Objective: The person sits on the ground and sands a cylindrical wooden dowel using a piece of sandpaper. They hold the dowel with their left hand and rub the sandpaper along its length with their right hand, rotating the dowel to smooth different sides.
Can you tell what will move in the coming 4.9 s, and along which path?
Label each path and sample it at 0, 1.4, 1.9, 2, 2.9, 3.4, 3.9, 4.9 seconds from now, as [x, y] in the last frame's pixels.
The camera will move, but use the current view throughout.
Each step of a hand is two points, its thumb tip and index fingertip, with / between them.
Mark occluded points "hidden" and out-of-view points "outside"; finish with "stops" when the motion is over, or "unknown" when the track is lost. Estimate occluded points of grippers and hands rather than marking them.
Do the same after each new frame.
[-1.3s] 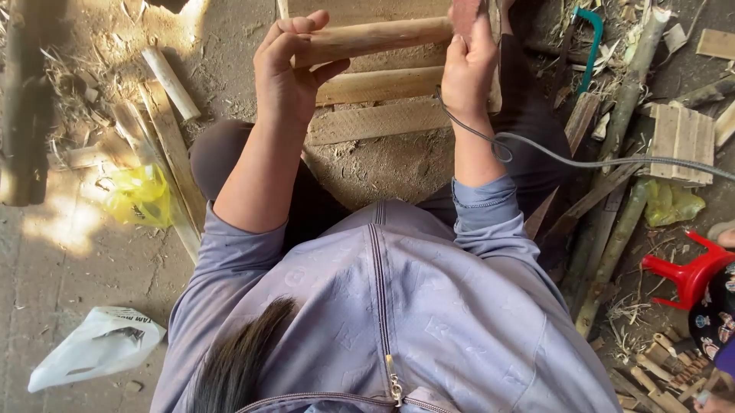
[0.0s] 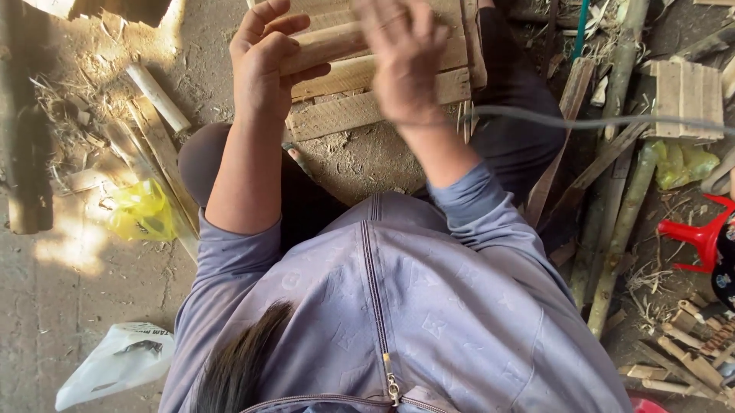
cylindrical wooden dowel: [350, 39] [343, 39] [364, 46] [360, 50] [367, 48] [373, 43] [369, 46] [354, 42]
reddish piece of sandpaper: [365, 11] [351, 20] [330, 47] [376, 28] [434, 19] [464, 20] [488, 27] [405, 13]
left hand: [290, 48]/[290, 8] [299, 59]/[277, 6] [315, 51]/outside [311, 50]/outside [324, 53]/outside [328, 52]/outside [329, 63]/[290, 1] [321, 72]/[297, 20]
right hand: [403, 41]/outside [373, 39]/[355, 7] [362, 67]/[333, 29] [414, 54]/[383, 14] [447, 43]/[438, 2] [483, 51]/[478, 3] [497, 57]/[488, 35] [431, 43]/[415, 0]

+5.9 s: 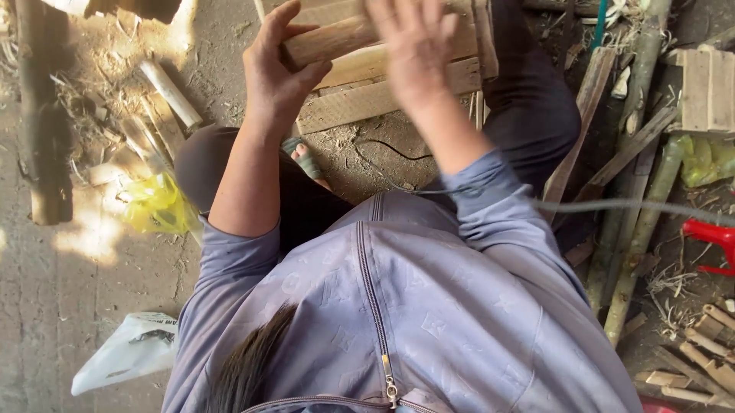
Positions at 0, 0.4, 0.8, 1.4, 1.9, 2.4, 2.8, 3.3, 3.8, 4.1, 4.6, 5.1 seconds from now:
cylindrical wooden dowel: [356, 33] [374, 26] [364, 27] [353, 32] [360, 32] [369, 36] [368, 38] [369, 39] [365, 39] [367, 37] [371, 40] outside
reddish piece of sandpaper: [367, 11] [338, 23] [446, 10] [369, 2] outside outside [483, 0] [426, 8] [397, 20] [463, 5] outside outside
left hand: [323, 66]/[297, 7] [332, 60]/[313, 20] [329, 56]/[308, 14] [327, 57]/[308, 15] [329, 56]/[310, 18] [331, 70]/[316, 26] [329, 71]/[314, 30] [326, 72]/[314, 31] [323, 77]/[312, 32] [324, 68]/[315, 25] [330, 40]/[307, 13] outside
right hand: [380, 14]/outside [375, 43]/[332, 6] [445, 16]/outside [377, 19]/[370, 30] [561, 15]/outside [420, 26]/outside [458, 26]/outside [456, 33]/outside [423, 26]/outside [467, 15]/outside [586, 16]/[591, 11] outside

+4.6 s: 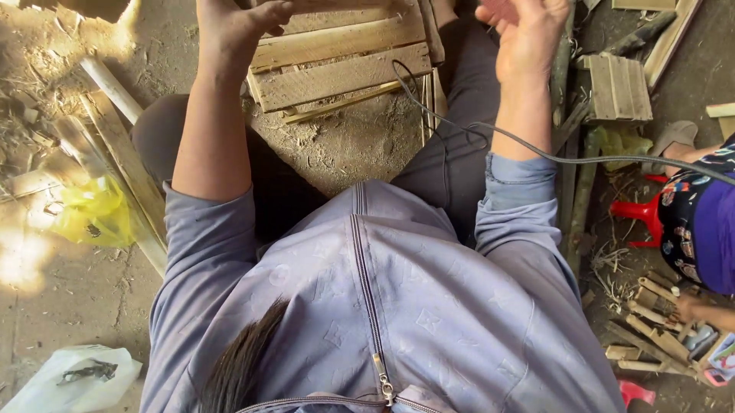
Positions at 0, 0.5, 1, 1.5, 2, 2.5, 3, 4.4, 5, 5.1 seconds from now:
cylindrical wooden dowel: [333, 3] outside outside outside outside outside outside outside outside outside

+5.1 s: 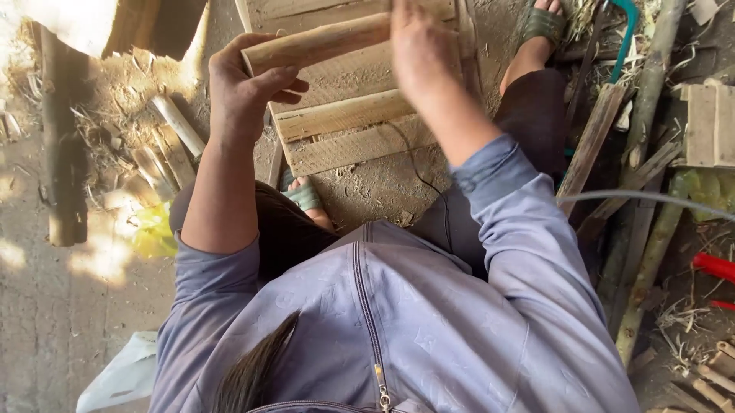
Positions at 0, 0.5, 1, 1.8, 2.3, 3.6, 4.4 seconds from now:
cylindrical wooden dowel: [340, 38] [326, 51] [336, 47] [328, 56] [329, 58] [329, 59] [334, 65]
reddish piece of sandpaper: [392, 9] [337, 22] [354, 18] [380, 11] [403, 3] [361, 21] [398, 13]
left hand: [296, 70]/[285, 43] [300, 83]/[282, 37] [305, 83]/[293, 42] [309, 92]/[267, 15] [303, 90]/[256, 12] [307, 102]/[263, 23] [307, 106]/[265, 27]
right hand: [411, 35]/outside [364, 59]/[331, 27] [419, 24]/outside [411, 28]/[378, 7] [426, 20]/outside [387, 38]/[356, 0] [404, 19]/outside

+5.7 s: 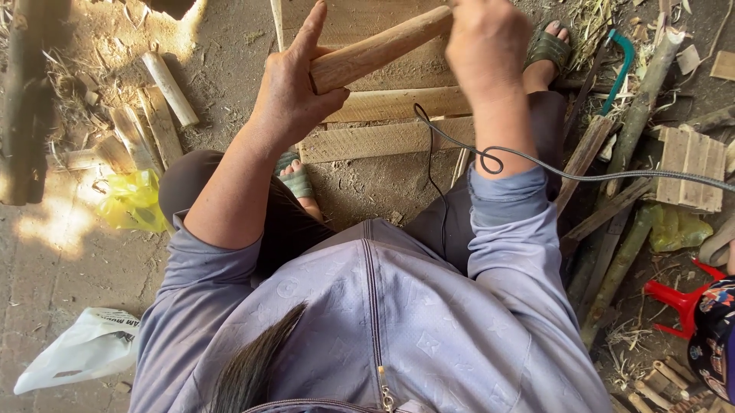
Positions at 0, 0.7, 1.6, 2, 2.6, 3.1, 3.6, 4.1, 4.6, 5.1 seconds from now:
reddish piece of sandpaper: hidden [422, 17] [451, 4] [423, 3] [450, 5] [441, 9] [436, 6] hidden hidden [453, 14]
left hand: [338, 92]/[323, 1] [338, 89]/[313, 5] [344, 74]/[318, 22] [345, 83]/[340, 41] [348, 79]/[335, 29] [350, 73]/[341, 34] [348, 75]/[340, 34] [344, 79]/[334, 18] [338, 85]/[344, 40] [344, 81]/[344, 44]
right hand: [479, 15]/[468, 21] [435, 28]/[429, 1] [461, 40]/outside [428, 47]/outside [460, 33]/outside [444, 21]/[433, 29] [436, 20]/[433, 26] unknown

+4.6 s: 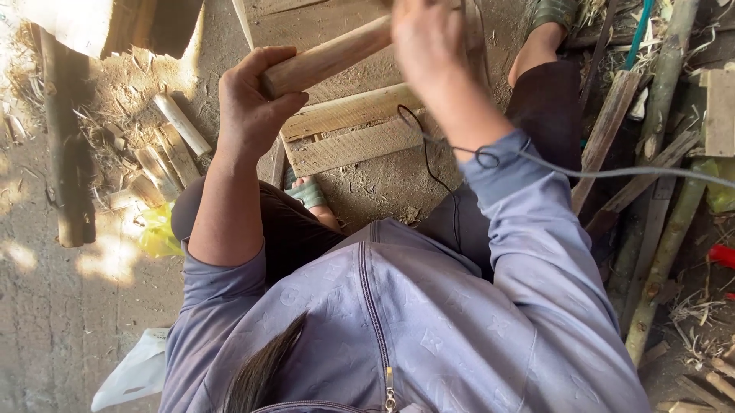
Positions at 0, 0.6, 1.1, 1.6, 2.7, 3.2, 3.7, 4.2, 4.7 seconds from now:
cylindrical wooden dowel: [339, 54] [344, 55] [348, 52] [320, 45] [327, 52] [336, 51] stops
reddish piece of sandpaper: hidden [421, 1] outside [363, 10] [372, 8] outside [397, 1] [388, 5] outside
left hand: [304, 101]/[299, 58] [307, 96]/[298, 62] [308, 93]/[296, 56] [303, 85]/[261, 30] [305, 87]/[252, 27] [303, 95]/[246, 19] [295, 90]/[241, 22] [295, 82]/[251, 22] [286, 96]/[270, 46]
right hand: [406, 12]/[400, 9] [445, 32]/outside [462, 28]/outside [392, 10]/outside [378, 12]/outside [405, 12]/outside [405, 10]/outside [398, 27]/outside [415, 23]/[411, 14]

